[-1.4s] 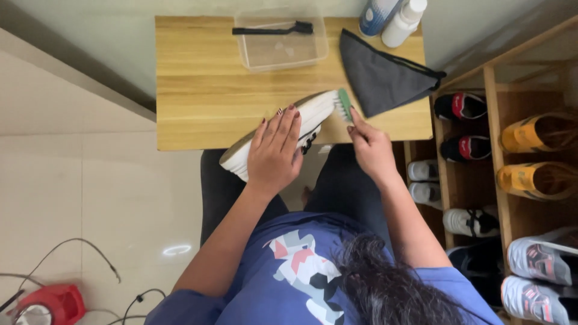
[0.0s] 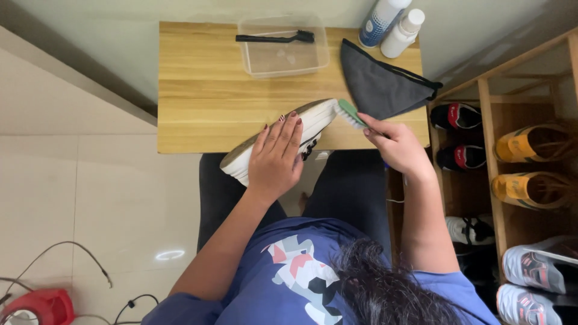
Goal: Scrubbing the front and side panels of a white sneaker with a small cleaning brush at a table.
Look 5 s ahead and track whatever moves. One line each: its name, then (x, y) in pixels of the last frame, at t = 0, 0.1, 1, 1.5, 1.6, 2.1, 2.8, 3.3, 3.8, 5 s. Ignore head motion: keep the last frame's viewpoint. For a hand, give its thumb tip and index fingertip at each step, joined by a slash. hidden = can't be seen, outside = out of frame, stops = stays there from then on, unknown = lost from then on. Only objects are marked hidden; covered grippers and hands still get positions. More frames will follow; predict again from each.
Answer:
green cleaning brush: (353, 115) (347, 112) (346, 108) (345, 109) (341, 109) (341, 107) (345, 109) (342, 104) (337, 109) (333, 114)
right hand: (367, 132)/(359, 115) (357, 128)/(350, 112) (351, 131)/(349, 112) (346, 130)/(348, 111) (341, 133)/(343, 113) (341, 129)/(343, 109) (345, 129)/(347, 110) (343, 126)/(345, 106) (336, 132)/(340, 111) (335, 140)/(337, 120)

